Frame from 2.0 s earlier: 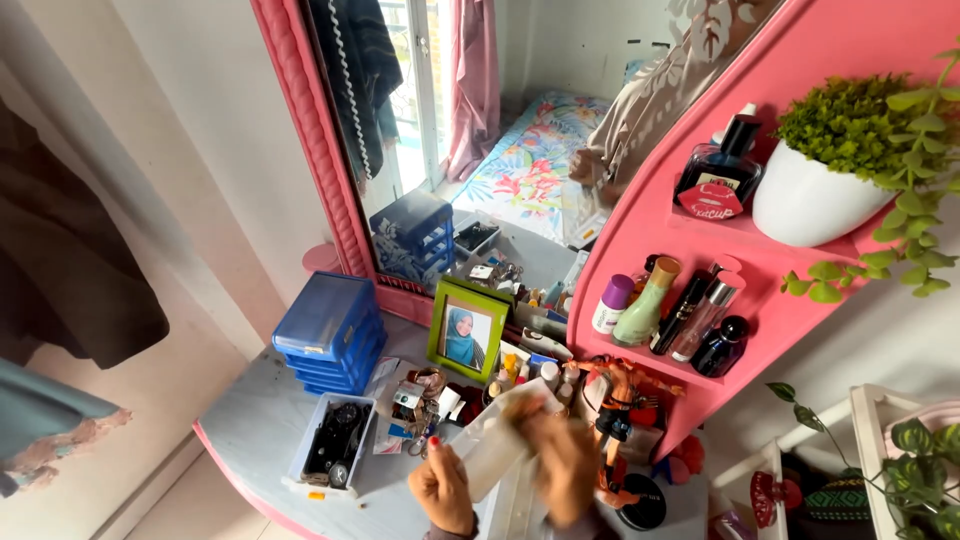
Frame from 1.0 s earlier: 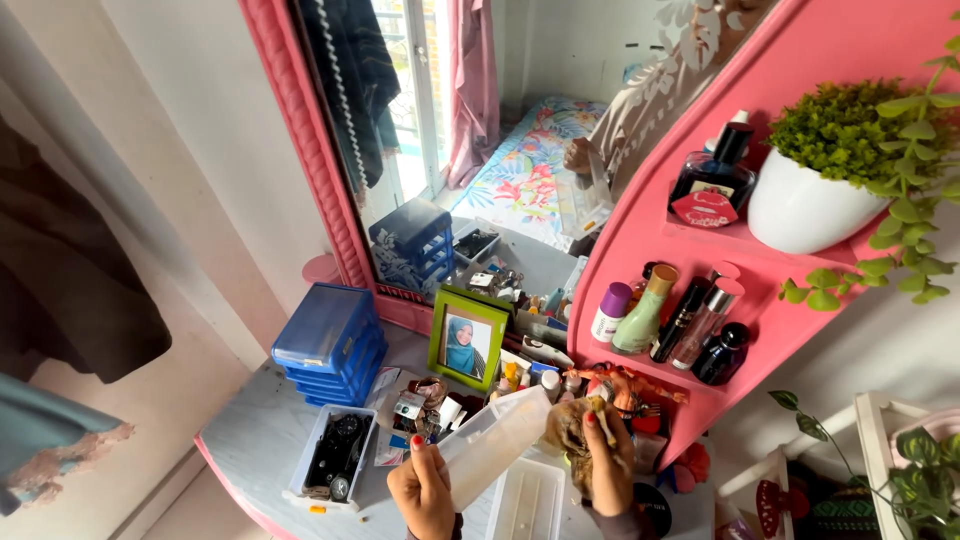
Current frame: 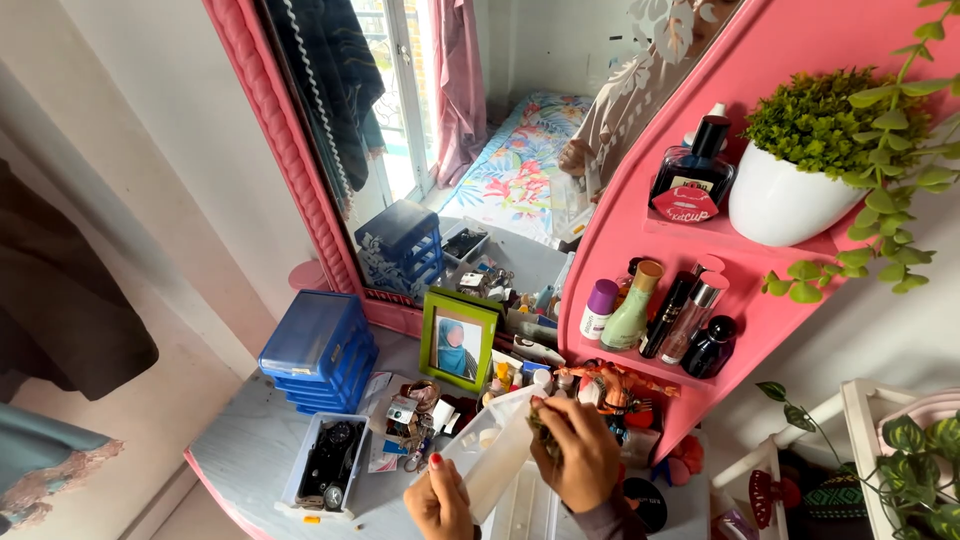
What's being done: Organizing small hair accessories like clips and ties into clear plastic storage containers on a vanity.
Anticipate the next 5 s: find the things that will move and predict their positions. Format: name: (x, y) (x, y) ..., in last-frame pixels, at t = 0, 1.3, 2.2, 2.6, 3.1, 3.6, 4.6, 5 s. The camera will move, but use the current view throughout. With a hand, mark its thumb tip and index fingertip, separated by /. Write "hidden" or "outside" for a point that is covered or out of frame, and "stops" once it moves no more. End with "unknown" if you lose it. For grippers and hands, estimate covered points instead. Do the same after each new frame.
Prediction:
clear plastic drawer: (492, 453) (504, 455) (509, 436) (478, 454) (475, 418) (501, 449) (495, 401) (532, 401)
brown cleaning rag: (546, 435) (542, 438) (582, 404) (533, 422) (488, 469) (533, 440) (568, 397) (500, 442)
left hand: (435, 459)/(462, 499) (472, 455)/(496, 439) (517, 485)/(515, 463) (522, 496)/(514, 482) (491, 457)/(489, 442) (505, 470)/(503, 440) (490, 444)/(460, 417) (509, 456)/(485, 427)
right hand: (540, 431)/(541, 405) (531, 443)/(532, 423) (567, 404)/(574, 376) (508, 458)/(527, 387) (511, 476)/(496, 434) (515, 478)/(517, 429) (579, 393)/(579, 369) (499, 454)/(491, 432)

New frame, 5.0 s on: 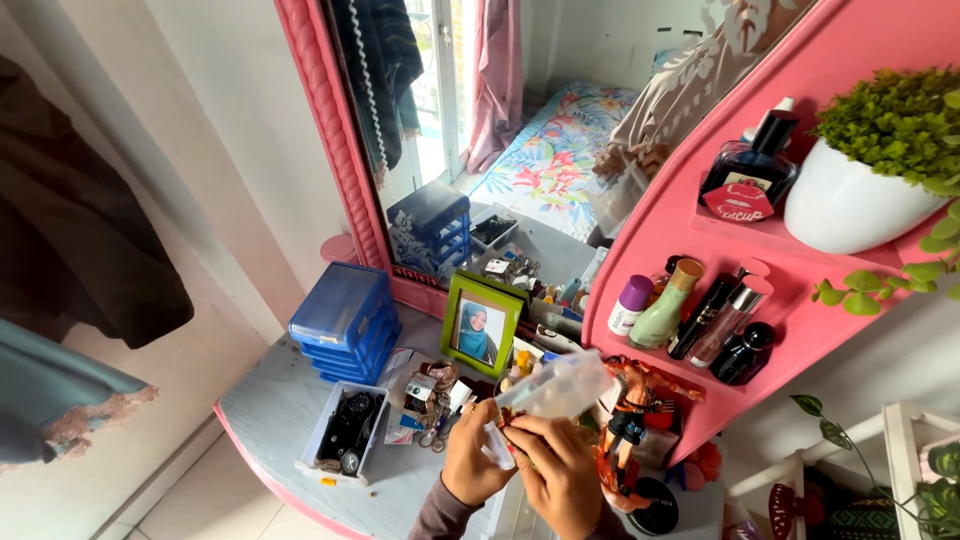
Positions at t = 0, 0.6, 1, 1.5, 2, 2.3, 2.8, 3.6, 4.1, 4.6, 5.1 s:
clear plastic drawer: (552, 397) (541, 407) (539, 399) (538, 406) (536, 403) (514, 387) (532, 401) (484, 412) (437, 364) (407, 383) (386, 359)
brown cleaning rag: (519, 435) (549, 483) (542, 465) (541, 474) (542, 473) (541, 500) (521, 436) (540, 369) (373, 383) (448, 328) (433, 312)
left hand: (524, 450)/(503, 419) (517, 456)/(489, 430) (513, 458)/(496, 440) (514, 463)/(500, 446) (511, 460)/(498, 446) (505, 441)/(476, 411) (514, 460)/(501, 435) (474, 459)/(451, 427) (369, 375)/(398, 368) (345, 360)/(367, 361) (322, 338)/(356, 338)
right hand: (516, 447)/(511, 425) (548, 469)/(536, 452) (524, 453)/(524, 436) (517, 464)/(515, 452) (517, 467)/(512, 455) (530, 494)/(520, 487) (529, 462)/(500, 428) (543, 394)/(524, 370) (379, 412)/(384, 367) (449, 331)/(453, 317) (436, 334)/(436, 313)

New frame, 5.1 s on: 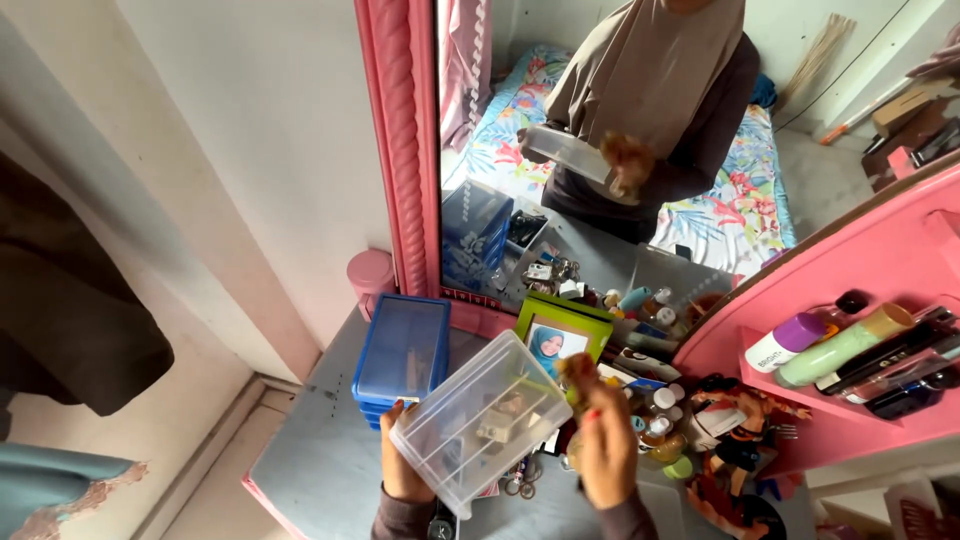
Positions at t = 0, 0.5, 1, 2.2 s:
clear plastic drawer: (480, 422) (497, 405) (489, 398) (501, 413)
brown cleaning rag: (578, 380) (501, 394) (483, 429) (523, 406)
left hand: (396, 406)/(434, 398) (417, 397)/(447, 397) (401, 396)/(434, 392) (420, 407)/(457, 403)
right hand: (590, 409)/(581, 381) (516, 421)/(505, 388) (497, 456)/(482, 430) (544, 433)/(542, 410)

